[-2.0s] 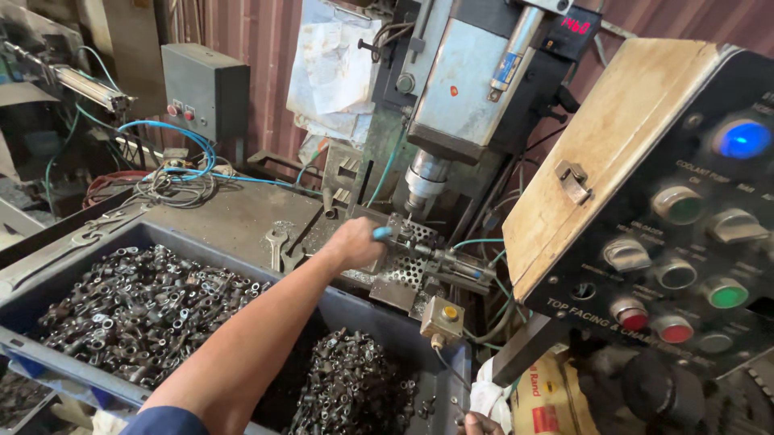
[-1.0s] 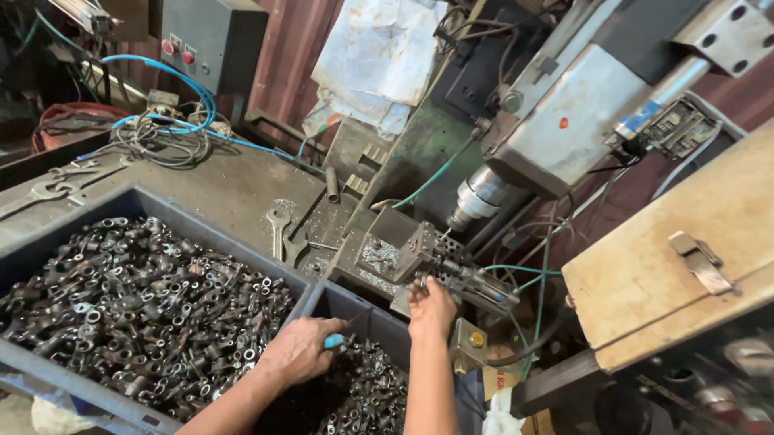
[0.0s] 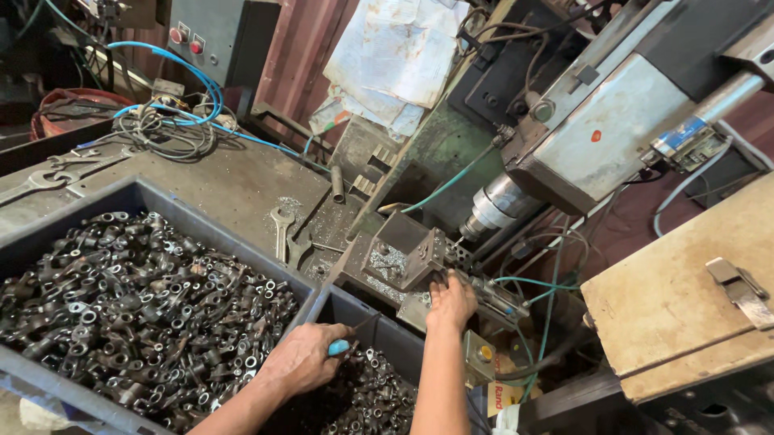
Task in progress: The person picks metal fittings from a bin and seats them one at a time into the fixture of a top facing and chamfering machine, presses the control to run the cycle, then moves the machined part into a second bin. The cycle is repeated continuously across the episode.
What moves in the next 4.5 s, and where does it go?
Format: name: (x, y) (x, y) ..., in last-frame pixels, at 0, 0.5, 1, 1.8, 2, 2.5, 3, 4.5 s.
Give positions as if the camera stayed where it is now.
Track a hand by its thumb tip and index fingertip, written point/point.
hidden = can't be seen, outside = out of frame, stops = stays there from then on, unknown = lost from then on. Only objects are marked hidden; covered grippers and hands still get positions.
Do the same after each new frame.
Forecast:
blue-handled hand file: (340, 347) (339, 340) (332, 332) (303, 316) (248, 308) (203, 334) (190, 338) (348, 385)
dark metal fitting: (440, 278) (448, 257) stops
left hand: (336, 354)/(351, 331) (339, 348)/(348, 327) (326, 338)/(340, 318) (307, 321)/(319, 303) (246, 314)/(255, 289) (184, 328)/(191, 326) (171, 342)/(181, 335) (363, 396)/(367, 372)
right hand: (450, 272)/(455, 272) (465, 338)/(478, 323) (448, 358)/(471, 333) (418, 406)/(425, 393) (416, 409)/(423, 396) (413, 414)/(420, 402) (416, 416)/(425, 400) (383, 406)/(393, 384)

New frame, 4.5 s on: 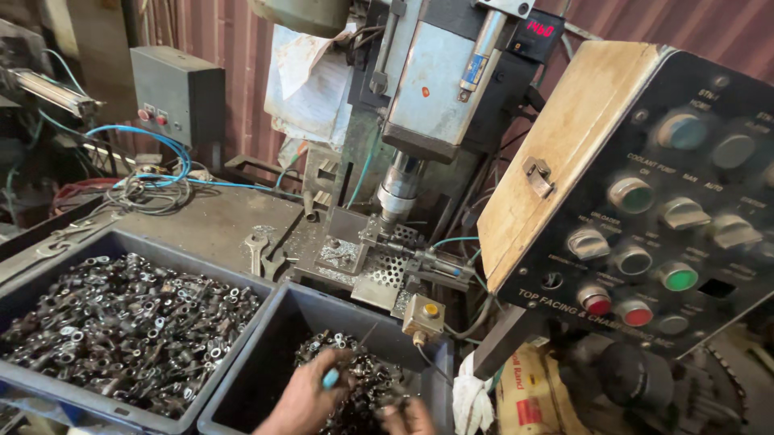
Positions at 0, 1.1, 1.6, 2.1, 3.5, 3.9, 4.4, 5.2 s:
blue-handled hand file: (331, 378) (327, 250) (302, 328) (312, 339) (311, 329) (307, 328) (239, 314) (216, 349)
dark metal fitting: (397, 408) (451, 409) (442, 385) (407, 271) (385, 236) stops
left hand: (347, 385)/(348, 363) (336, 267)/(336, 261) (309, 332)/(311, 318) (312, 340)/(318, 326) (311, 333)/(316, 317) (310, 330)/(311, 314) (241, 324)/(248, 301) (201, 349)/(208, 344)
right hand: (385, 401)/(392, 379) (435, 392)/(437, 395) (456, 368)/(451, 364) (421, 270)/(421, 272) (430, 318)/(459, 276) (452, 385)/(458, 379) (427, 399)/(436, 392) (430, 407)/(437, 397)

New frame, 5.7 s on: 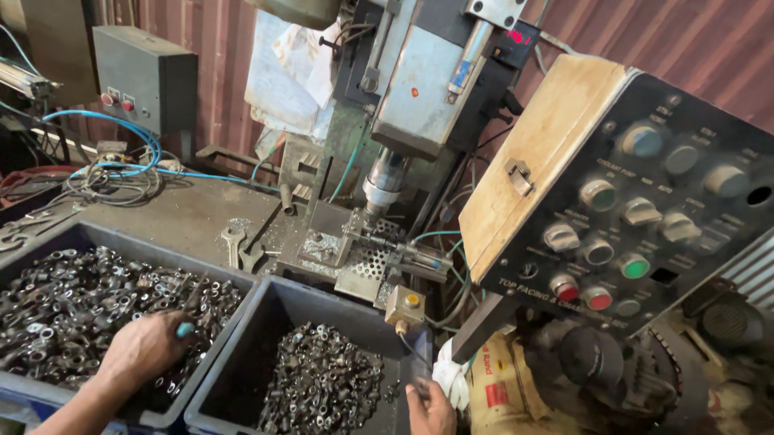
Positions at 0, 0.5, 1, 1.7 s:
blue-handled hand file: (185, 330) (263, 362) (335, 399) (327, 369)
dark metal fitting: hidden (283, 361) (356, 405) hidden
left hand: (188, 333)/(180, 331) (285, 363)/(283, 350) (354, 401)/(354, 389) (338, 372)/(342, 348)
right hand: (409, 390)/(419, 382) (382, 393)/(395, 376) (356, 399)/(353, 383) (416, 372)/(424, 355)

